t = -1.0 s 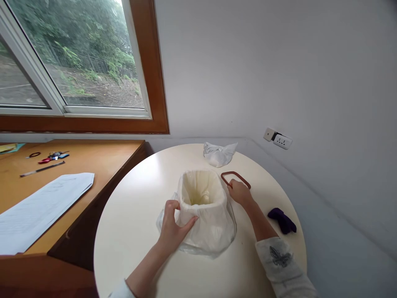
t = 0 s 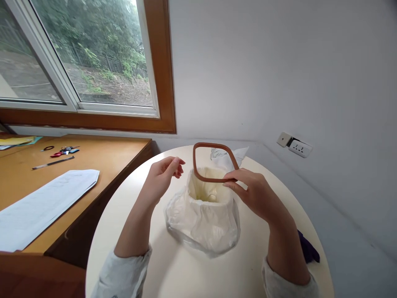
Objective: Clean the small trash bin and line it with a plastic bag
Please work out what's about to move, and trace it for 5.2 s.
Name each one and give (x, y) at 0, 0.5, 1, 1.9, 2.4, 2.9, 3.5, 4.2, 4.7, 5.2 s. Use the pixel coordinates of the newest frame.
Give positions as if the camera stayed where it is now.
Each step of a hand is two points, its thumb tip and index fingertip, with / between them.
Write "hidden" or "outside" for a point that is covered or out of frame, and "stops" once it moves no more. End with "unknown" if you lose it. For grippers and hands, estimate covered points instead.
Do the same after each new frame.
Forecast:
brown plastic rim ring: (215, 163) (207, 170) (195, 187) (198, 177) (199, 165) (208, 158) (211, 174) (210, 177) (211, 183) (210, 185)
left hand: (181, 161)/(185, 166) (186, 166)/(186, 162) (180, 166)/(184, 164) (180, 166)/(175, 175) (177, 164)/(172, 176) (192, 170)/(189, 178) (190, 170)/(186, 170) (195, 177)/(197, 163) (193, 181)/(198, 187) (191, 184)/(194, 194)
right hand: (229, 182)/(224, 185) (221, 191)/(215, 195) (218, 202)/(214, 208) (231, 180)/(221, 173) (232, 172)/(228, 155) (231, 167)/(238, 150) (237, 165)/(234, 156) (230, 167)/(231, 158) (228, 173)/(226, 164) (226, 174)/(224, 166)

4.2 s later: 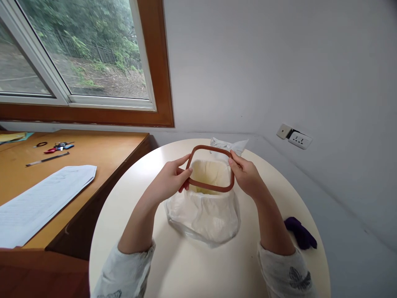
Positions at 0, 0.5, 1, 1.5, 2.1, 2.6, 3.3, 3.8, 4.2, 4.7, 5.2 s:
brown plastic rim ring: (210, 169) (211, 175) (210, 177) (210, 178) (210, 178) (211, 178) (211, 179) (210, 179) (210, 179) (211, 179) (241, 154)
left hand: (194, 170)/(197, 155) (193, 173)/(198, 179) (191, 176)/(194, 186) (189, 179)/(195, 187) (195, 178)/(195, 184) (195, 177)/(194, 183) (196, 180)/(195, 183) (197, 182)/(195, 184) (196, 182)/(194, 185) (192, 181)/(198, 176) (207, 185)/(208, 168)
right hand: (230, 159)/(231, 149) (228, 164)/(226, 156) (226, 166)/(224, 157) (227, 166)/(224, 159) (228, 167)/(224, 160) (228, 168)/(224, 160) (228, 170)/(224, 174) (228, 173)/(223, 171) (228, 173)/(224, 170) (230, 175)/(226, 178) (258, 163)/(257, 148)

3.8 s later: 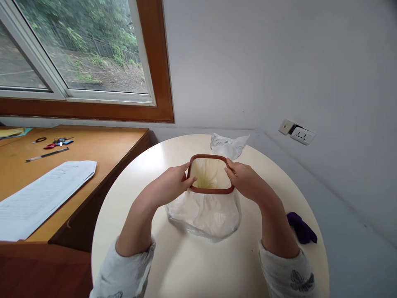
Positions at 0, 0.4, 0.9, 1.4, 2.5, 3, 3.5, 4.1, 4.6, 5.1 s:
brown plastic rim ring: (210, 174) (211, 174) (211, 174) (242, 148) (219, 166) (211, 172) stops
left hand: (197, 177)/(195, 179) (196, 177)/(195, 180) (192, 176)/(198, 171) (208, 180)/(208, 163) (198, 169)/(197, 171) (193, 167)/(195, 162) (197, 172)/(196, 171) (196, 173)/(192, 177) (195, 174)/(191, 179) (193, 176)/(193, 179)
right hand: (229, 168)/(224, 166) (229, 168)/(225, 165) (231, 170)/(227, 173) (260, 157)/(259, 142) (244, 164)/(236, 154) (235, 169)/(231, 151) (235, 169)/(229, 156) (232, 170)/(226, 164) stops

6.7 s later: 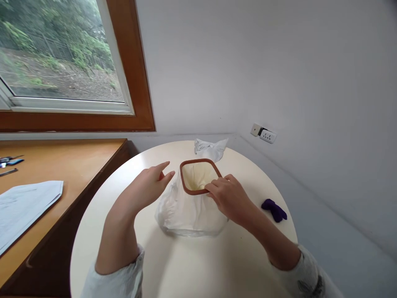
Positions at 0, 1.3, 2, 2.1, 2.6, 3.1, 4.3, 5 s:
brown plastic rim ring: (201, 176) (241, 149) stops
small cream trash bin: (200, 199) (238, 166) stops
white plastic bag liner: (194, 207) (235, 169) (240, 169) stops
left hand: (175, 172)/(170, 163) (170, 176)/(168, 166) (179, 197)/(173, 185) (181, 198)/(175, 186) (186, 203)/(182, 190) unknown
right hand: (211, 191)/(210, 196) (255, 160)/(249, 153) (211, 191)/(209, 190) (207, 195)/(203, 188) (204, 201)/(200, 189) (204, 200)/(200, 189) unknown

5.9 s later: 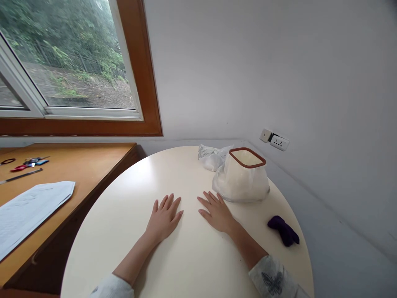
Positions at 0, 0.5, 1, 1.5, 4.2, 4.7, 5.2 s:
brown plastic rim ring: (247, 157) (247, 157) (247, 157) (247, 157) (172, 180) (174, 180) (223, 175)
small cream trash bin: (244, 176) (244, 176) (244, 176) (244, 176) hidden hidden (178, 206)
white plastic bag liner: (242, 180) (242, 180) (242, 180) (242, 180) hidden hidden (188, 211)
left hand: (181, 211)/(180, 198) (171, 206)/(171, 207) (168, 207)/(166, 210) (167, 207)/(163, 212) unknown
right hand: (202, 210)/(199, 198) (210, 202)/(207, 206) (213, 198)/(215, 208) (235, 186)/(234, 175) (158, 196)/(163, 204) (158, 196)/(164, 206) (212, 182)/(216, 190)

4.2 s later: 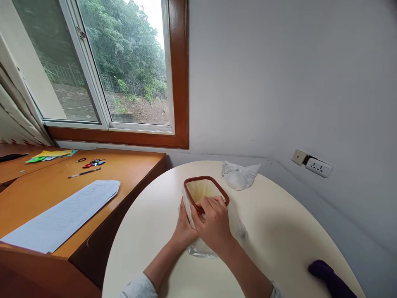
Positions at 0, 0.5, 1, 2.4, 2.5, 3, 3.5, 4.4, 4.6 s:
brown plastic rim ring: (206, 193) (209, 193) (253, 195) (256, 220) stops
white plastic bag liner: hidden hidden (215, 227) (211, 227) (211, 227) (209, 225) (209, 213) (214, 198) (216, 197)
right hand: (195, 205)/(198, 214) (197, 206)/(201, 216) (242, 201)/(246, 210) (243, 222)/(246, 225) (243, 222)/(245, 222) (239, 223)/(237, 222) (251, 200)/(249, 202) (279, 191)/(281, 189) (287, 188)/(288, 184)

